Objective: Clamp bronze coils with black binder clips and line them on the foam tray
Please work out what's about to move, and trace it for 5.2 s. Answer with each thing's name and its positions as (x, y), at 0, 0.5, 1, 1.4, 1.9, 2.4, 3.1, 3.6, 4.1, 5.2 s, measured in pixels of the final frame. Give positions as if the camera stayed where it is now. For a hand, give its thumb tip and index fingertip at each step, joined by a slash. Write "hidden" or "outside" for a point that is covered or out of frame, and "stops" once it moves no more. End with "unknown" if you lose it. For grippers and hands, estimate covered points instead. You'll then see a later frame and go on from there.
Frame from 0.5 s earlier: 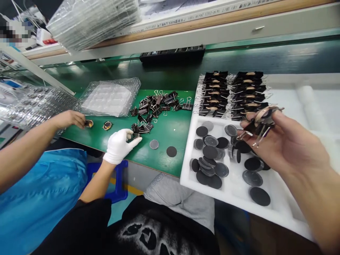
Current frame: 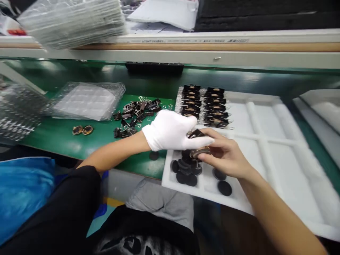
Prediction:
bronze coil with black discs and clips: (201, 151) (209, 142) (215, 132) (216, 138) (215, 139) (215, 136) (214, 130) (207, 128) (207, 130) (256, 90)
black binder clip: (197, 135) (202, 130) (200, 121) (204, 131) (205, 134) (205, 133) (204, 127) (199, 124) (199, 126) (243, 90)
left hand: (209, 140)/(183, 132) (202, 135)/(180, 129) (195, 124)/(177, 124) (199, 135)/(180, 132) (201, 137)/(181, 134) (200, 127)/(182, 131) (195, 118)/(202, 116) (201, 129)/(183, 130) (202, 128)/(188, 134) (188, 134)/(179, 133)
right hand: (196, 155)/(194, 152) (199, 144)/(201, 144) (209, 132)/(206, 131) (206, 140)/(205, 131) (206, 143)/(204, 139) (208, 144)/(203, 131) (216, 130)/(214, 124) (209, 130)/(209, 127) (209, 131)/(209, 128) (251, 91)/(254, 86)

